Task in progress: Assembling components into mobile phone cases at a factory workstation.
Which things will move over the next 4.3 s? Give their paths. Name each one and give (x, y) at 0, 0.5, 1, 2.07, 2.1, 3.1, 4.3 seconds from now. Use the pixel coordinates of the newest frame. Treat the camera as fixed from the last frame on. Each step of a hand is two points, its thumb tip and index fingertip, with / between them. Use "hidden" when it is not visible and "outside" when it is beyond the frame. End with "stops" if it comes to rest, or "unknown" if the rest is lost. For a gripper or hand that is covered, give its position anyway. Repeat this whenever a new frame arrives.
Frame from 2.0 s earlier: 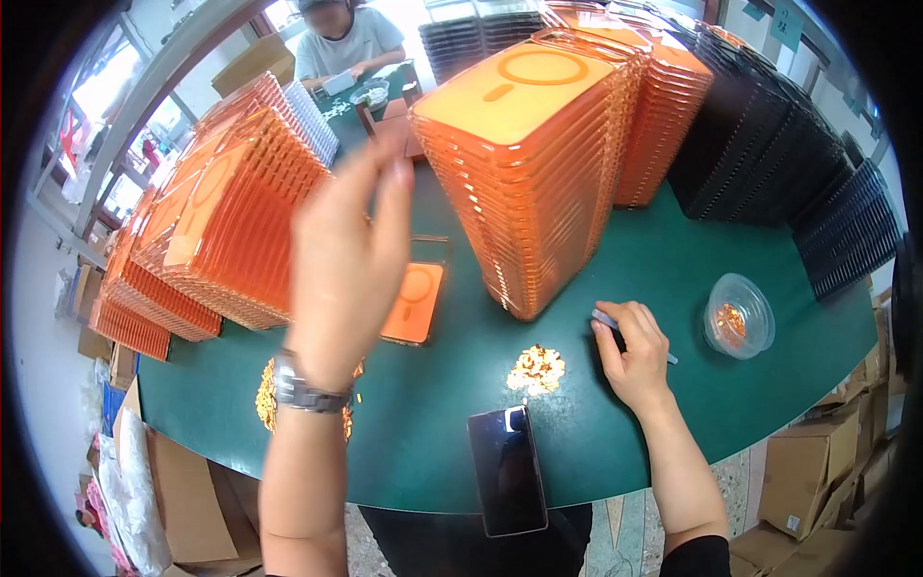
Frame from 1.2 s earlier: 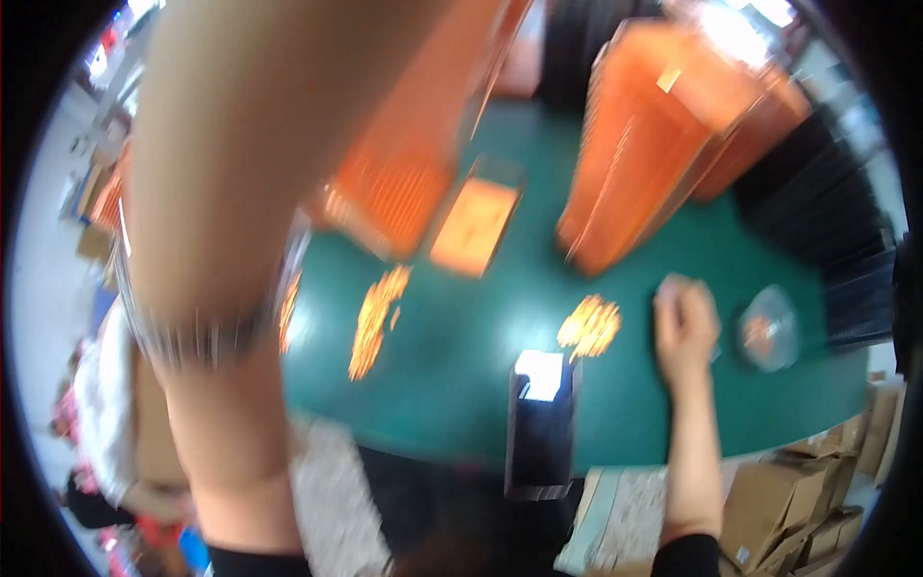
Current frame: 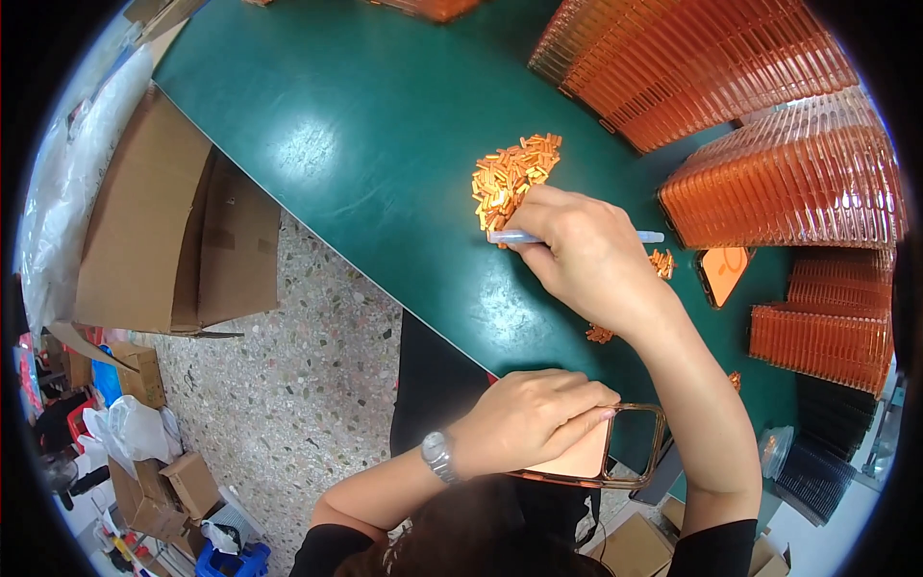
light blue pen-like tool: (574, 237) (609, 241) (685, 395) (683, 407) (681, 408) (682, 309) (682, 385)
orange phone case with clear rim: (584, 444) (581, 430) (607, 438) (600, 437) (600, 436) (588, 427) (577, 421)
left hand: (602, 416)/(607, 401) (577, 402)/(590, 386) (616, 397)/(612, 387) (607, 395)/(607, 388) (606, 396)/(607, 389) (593, 387)/(598, 376) (597, 383)/(592, 375)
right hand: (524, 241)/(515, 230) (561, 247)/(556, 238) (651, 405)/(662, 400) (638, 411)/(644, 392) (636, 412)/(641, 392) (656, 298)/(651, 288) (639, 390)/(641, 364)

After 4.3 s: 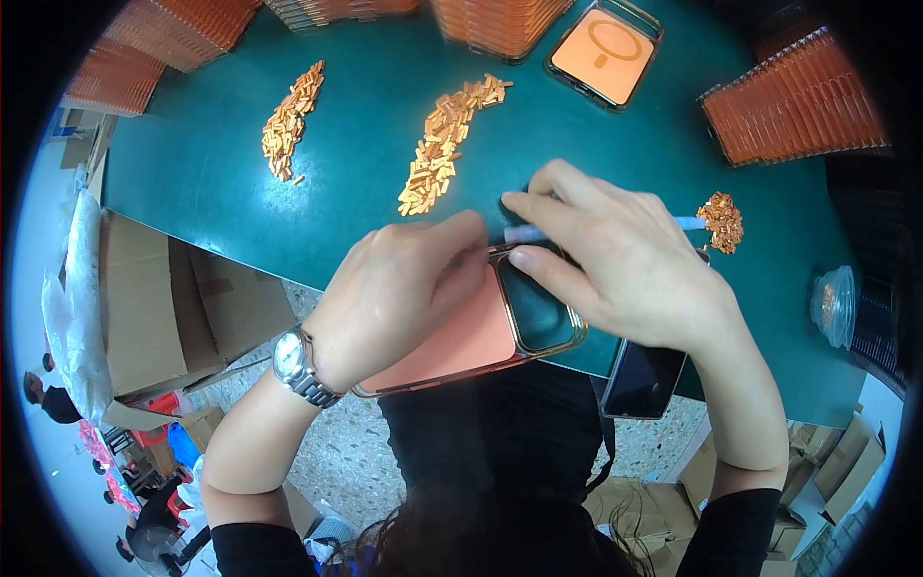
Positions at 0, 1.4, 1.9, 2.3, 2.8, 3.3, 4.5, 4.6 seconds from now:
light blue pen-like tool: (606, 228) (737, 277) (784, 302) (703, 304) (623, 287) (674, 279) (667, 287) (668, 287)
orange phone case with clear rim: (464, 320) (547, 329) (589, 338) (559, 350) (531, 359) (515, 318) stops
left hand: (469, 265)/(461, 257) (554, 269)/(566, 265) (594, 282)/(606, 275) (574, 294)/(583, 284) (563, 296)/(546, 290) (560, 276)/(546, 264) (541, 268)/(547, 252) (542, 266)/(546, 251)
right hand: (530, 255)/(522, 220) (702, 267)/(704, 257) (729, 312)/(749, 308) (668, 304)/(674, 293) (608, 299)/(613, 285) (618, 287)/(615, 240) (597, 273)/(598, 244) (598, 273)/(599, 242)

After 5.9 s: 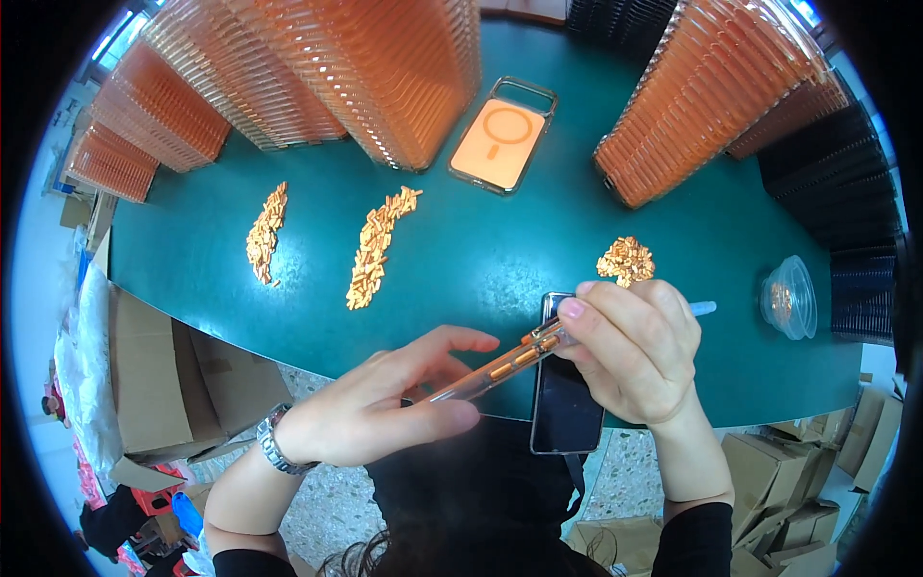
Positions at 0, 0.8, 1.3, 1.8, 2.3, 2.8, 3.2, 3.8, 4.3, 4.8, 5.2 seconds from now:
light blue pen-like tool: (642, 317) (696, 266) (693, 266) (696, 271) (669, 304) (668, 297) (668, 286) (547, 320) (532, 333) (565, 328) (567, 336)
orange phone case with clear rim: (498, 369) (504, 124) (500, 160) stops
orange phone case with clear rim: hidden (758, 18) (758, 18) (578, 88) (358, 254) (421, 386) (466, 389) (460, 387) (451, 386) (442, 381) (442, 381)
left hand: (480, 419)/(485, 344) (525, 157)/(476, 99) (539, 154)/(490, 72) (762, 30)/outside (259, 240)/(388, 175) (389, 333)/(398, 317) (465, 337)/(468, 330) (465, 335)/(476, 329) (463, 341)/(460, 335) stops
right hand: (546, 337)/(559, 303) (658, 244)/(666, 225) (655, 243)/(660, 225) (661, 246)/(666, 229) (629, 309)/(629, 299) (632, 296)/(623, 278) (630, 289)/(628, 277) (510, 336)/(505, 323) (511, 344)/(504, 329) (511, 344)/(491, 302) (509, 347)/(498, 317)

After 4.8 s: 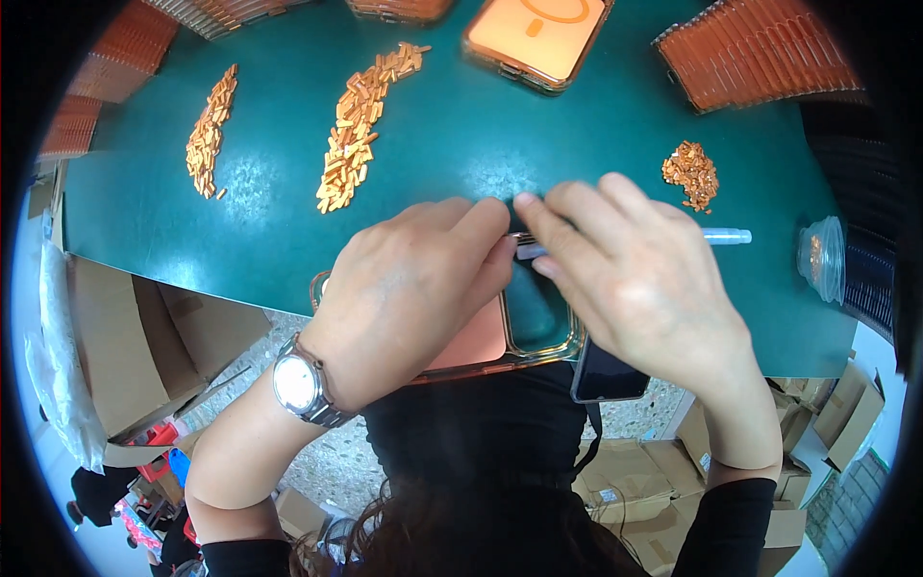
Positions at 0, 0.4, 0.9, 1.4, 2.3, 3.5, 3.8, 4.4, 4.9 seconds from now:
light blue pen-like tool: (635, 244) (629, 254) (622, 255) (617, 261) (625, 266) (633, 249) (618, 261) (623, 260) (524, 183)
orange phone case with clear rim: (454, 306) (453, 305) (451, 308) (450, 310) (460, 308) (457, 311) (453, 309) (453, 308) (409, 337)
left hand: (493, 253)/(479, 241) (492, 253)/(482, 241) (500, 260)/(479, 252) (497, 266)/(481, 254) (494, 254)/(483, 245) (490, 250)/(479, 241) (496, 261)/(480, 249) (507, 262)/(481, 254) (412, 291)/(414, 268)
right hand: (555, 258)/(534, 198) (547, 262)/(537, 219) (549, 267)/(541, 236) (538, 272)/(537, 243) (551, 274)/(536, 209) (556, 261)/(531, 206) (542, 269)/(534, 228) (558, 273)/(539, 227) (485, 201)/(473, 157)

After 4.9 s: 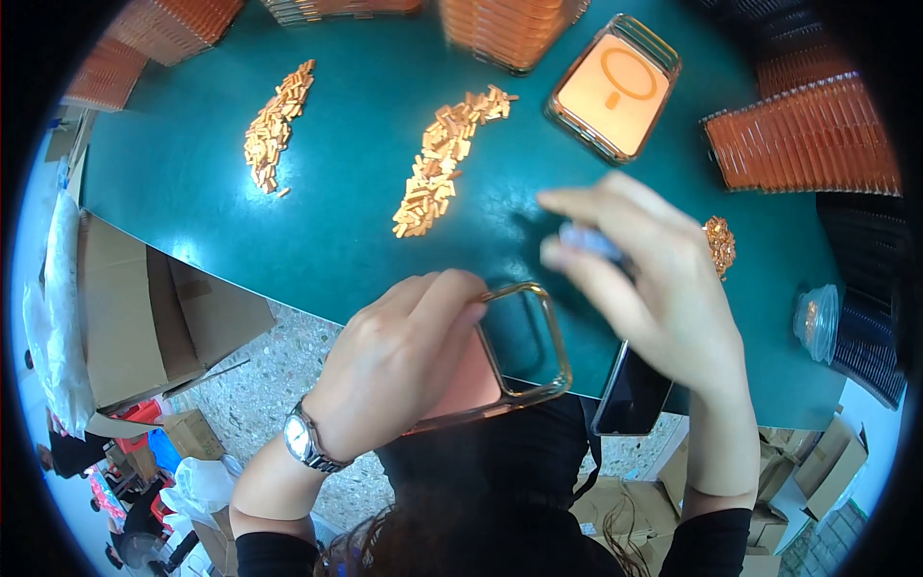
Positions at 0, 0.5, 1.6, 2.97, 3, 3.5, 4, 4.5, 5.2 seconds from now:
light blue pen-like tool: (598, 245) (556, 167) (606, 264) (620, 279) (619, 281) (607, 271) (376, 152) (373, 153) (573, 255)
orange phone case with clear rim: (459, 364) (453, 379) (484, 344) (483, 343) (483, 343) (470, 344) (438, 385) (404, 368) (452, 356)
left hand: (475, 322)/(480, 301) (461, 331)/(466, 309) (482, 276)/(479, 263) (482, 279)/(484, 268) (481, 280)/(485, 268) (477, 279)/(481, 270) (436, 358)/(455, 335) (404, 332)/(402, 316) (427, 301)/(438, 286)
right hand: (562, 255)/(557, 212) (490, 160)/(480, 143) (553, 278)/(551, 262) (544, 291)/(537, 259) (543, 293)/(537, 263) (531, 295)/(528, 265) (317, 175)/(315, 168) (318, 175)/(328, 167) (515, 280)/(518, 264)

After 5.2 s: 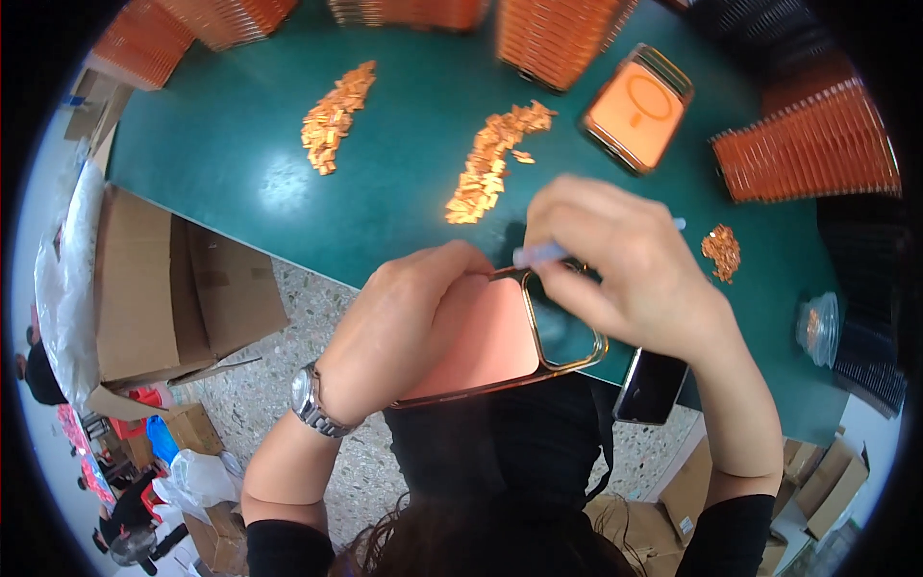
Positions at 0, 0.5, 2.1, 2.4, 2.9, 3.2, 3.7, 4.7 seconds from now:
light blue pen-like tool: (598, 241) (631, 266) (662, 300) (686, 301) (721, 293) (782, 297) (778, 279) (765, 276)
orange phone case with clear rim: (487, 335) (534, 326) (536, 330) (561, 331) (592, 317) (646, 280) (651, 105) (637, 103)
left hand: (469, 283)/(477, 271) (531, 265)/(524, 261) (552, 279)/(546, 271) (581, 293)/(556, 285) (586, 301)/(598, 260) (655, 350)/(619, 239) (670, 161)/(626, 63) unknown
right hand: (550, 263)/(554, 246) (580, 282)/(585, 272) (595, 295)/(588, 253) (619, 300)/(618, 265) (649, 294)/(652, 253) (695, 277)/(729, 257) (754, 242)/(759, 211) (737, 232)/(741, 208)

